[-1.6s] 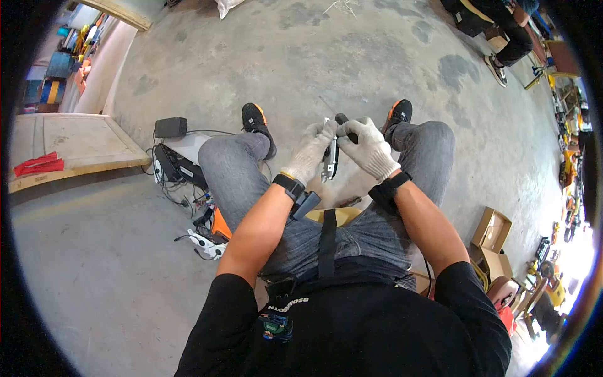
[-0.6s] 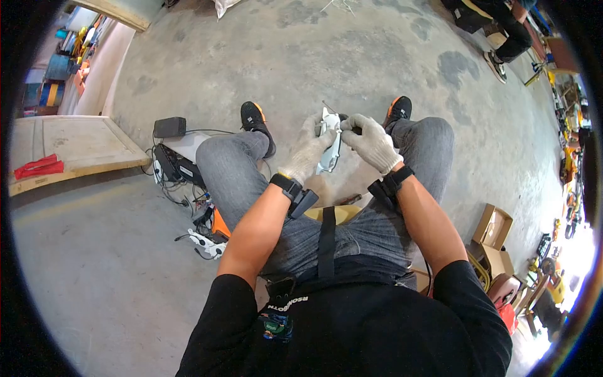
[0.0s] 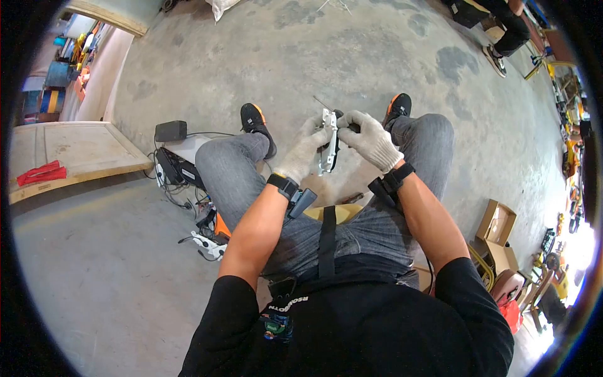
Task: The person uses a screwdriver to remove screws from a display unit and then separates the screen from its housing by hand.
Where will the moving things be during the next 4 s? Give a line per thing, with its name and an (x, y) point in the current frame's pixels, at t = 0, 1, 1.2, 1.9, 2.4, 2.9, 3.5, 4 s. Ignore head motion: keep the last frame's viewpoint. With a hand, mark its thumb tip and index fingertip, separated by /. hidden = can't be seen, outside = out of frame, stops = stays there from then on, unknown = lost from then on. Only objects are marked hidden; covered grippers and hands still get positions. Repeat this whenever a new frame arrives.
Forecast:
white oval digital display unit: (328, 140) (300, 126) (297, 126) (289, 127) stops
dark oval display cover: (335, 141) (305, 123) (302, 124) (295, 121) (296, 125) stops
screwdriver with black and red handle: (341, 117) (355, 115) (356, 114) (366, 113) (353, 123) (350, 125) stops
left hand: (331, 128)/(330, 119) (294, 109)/(302, 113) (288, 109)/(296, 111) (277, 108)/(294, 107) (279, 106)/(298, 105) (279, 106)/(298, 109) (283, 108)/(296, 114) (281, 108)/(294, 114)
right hand: (341, 132)/(342, 128) (354, 127)/(355, 123) (357, 125)/(357, 119) (392, 112)/(388, 108) (379, 117)/(376, 113) (376, 116)/(372, 114) (376, 118)/(370, 117) (374, 119)/(367, 114)

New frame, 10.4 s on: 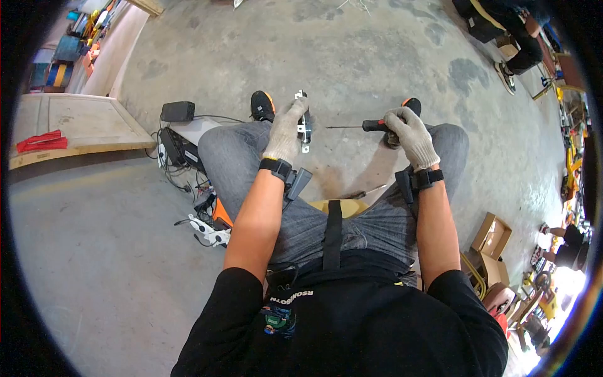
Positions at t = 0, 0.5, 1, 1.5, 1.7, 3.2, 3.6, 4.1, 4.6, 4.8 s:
white oval digital display unit: (303, 123) (311, 128) (312, 130) (313, 129) (310, 125) (323, 134) (344, 136) (343, 130) (331, 132) (333, 132)
dark oval display cover: (308, 120) (317, 124) (318, 127) (318, 124) (319, 119) (332, 133) (349, 135) (357, 132) stops
screwdriver with black and red handle: (368, 125) (368, 124) (374, 118) (391, 91) (396, 93) (388, 111) (357, 121) (366, 115) (374, 118) (373, 116)
left hand: (302, 98)/(307, 104) (312, 101)/(321, 110) (316, 105)/(323, 113) (314, 103)/(324, 110) (310, 98)/(324, 103) (311, 100)/(342, 113) (335, 107)/(349, 114) (328, 101)/(351, 109) (309, 102)/(334, 109) (324, 103)/(337, 108)
right hand: (389, 115)/(386, 118) (391, 114)/(388, 117) (398, 110)/(394, 114) (412, 99)/(398, 105) (400, 106)/(390, 101) (370, 121)/(369, 116) (342, 134)/(354, 119) (353, 127)/(361, 122) (363, 128)/(369, 121) (364, 126)/(370, 118)

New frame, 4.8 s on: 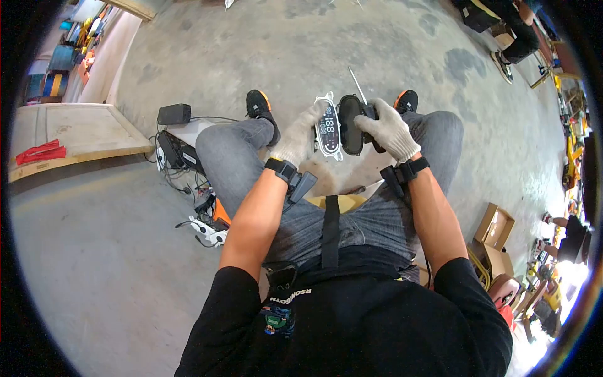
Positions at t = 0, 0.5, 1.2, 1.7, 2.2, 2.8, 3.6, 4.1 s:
white oval digital display unit: (328, 127) (322, 123) (329, 127) (335, 136) (325, 133) (334, 129) (338, 137) (337, 143)
dark oval display cover: (351, 124) (357, 122) (359, 130) (355, 126) (334, 116) (368, 99) (373, 95) (364, 97)
screwdriver with black and red handle: (367, 109) (375, 107) (371, 114) (373, 110) (361, 119) (377, 139) (371, 129) (369, 134)
left hand: (316, 99)/(331, 103) (323, 105)/(329, 107) (336, 118)/(334, 103) (343, 113)/(350, 113) (331, 110)/(336, 116) (340, 115)/(338, 101) (347, 117)/(344, 112) (349, 118)/(342, 113)
right hand: (358, 120)/(365, 112) (365, 116)/(371, 109) (364, 125)/(358, 110) (365, 118)/(362, 102) (350, 124)/(345, 116) (364, 106)/(361, 111) (370, 96)/(354, 98) (355, 111)/(351, 111)

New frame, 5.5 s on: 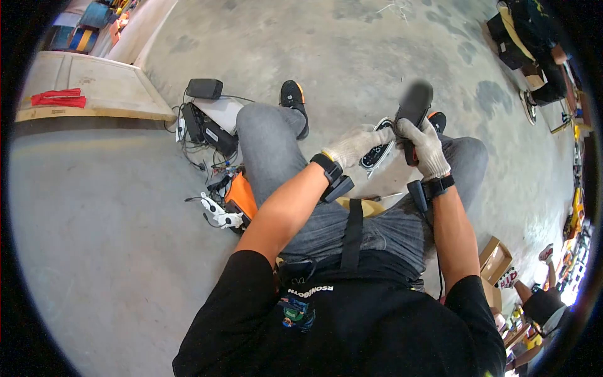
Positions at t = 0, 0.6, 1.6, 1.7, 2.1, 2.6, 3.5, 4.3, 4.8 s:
white oval digital display unit: (378, 145) (386, 142) (390, 142) (392, 140) (381, 139) (388, 138) (401, 133) (399, 132) (388, 135)
dark oval display cover: (413, 108) (420, 110) (423, 109) (428, 108) (419, 106) (426, 109) (445, 109) (440, 107) (430, 109)
screwdriver with black and red handle: (409, 148) (413, 146) (418, 148) (419, 148) (412, 143) (418, 144) (434, 138) (429, 137) (421, 147)
left hand: (394, 130)/(393, 143) (394, 152)/(394, 136) (392, 152)/(395, 139) (392, 151)/(395, 133) (397, 131)/(390, 140) (395, 152)/(387, 149) (390, 156)/(393, 142) (390, 128)/(390, 132) (386, 126)/(374, 130)
right hand: (402, 121)/(399, 119) (410, 115)/(404, 117) (413, 116)/(408, 116) (417, 114)/(412, 112) (406, 117)/(403, 115) (415, 114)/(411, 114) (437, 110)/(424, 110) (431, 108)/(422, 109) (421, 117)/(416, 117)

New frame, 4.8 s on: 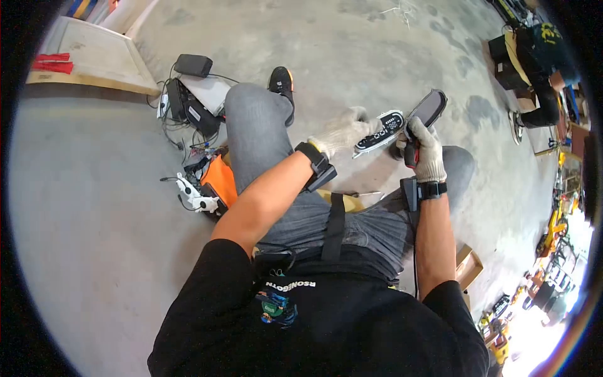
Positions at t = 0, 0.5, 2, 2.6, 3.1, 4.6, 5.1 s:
white oval digital display unit: (379, 133) (372, 142) (380, 136) (388, 140) (368, 116) (371, 115) (365, 113)
dark oval display cover: (425, 113) (417, 113) (426, 113) (429, 114) (409, 115) (377, 120) (370, 119)
screwdriver with black and red handle: (411, 149) (407, 151) (411, 149) (416, 148) (405, 152) (394, 140) (393, 136)
left hand: (379, 124)/(365, 127) (379, 134)/(382, 119) (380, 148)/(376, 137) (378, 157)/(393, 132) (375, 126)/(376, 110) (379, 124)/(378, 113) (377, 121)/(373, 111)
right hand: (415, 119)/(409, 119) (404, 125)/(401, 128) (412, 120)/(406, 123) (420, 117)/(413, 118) (401, 127)/(400, 122) (383, 126)/(385, 130) (380, 131)/(383, 133)

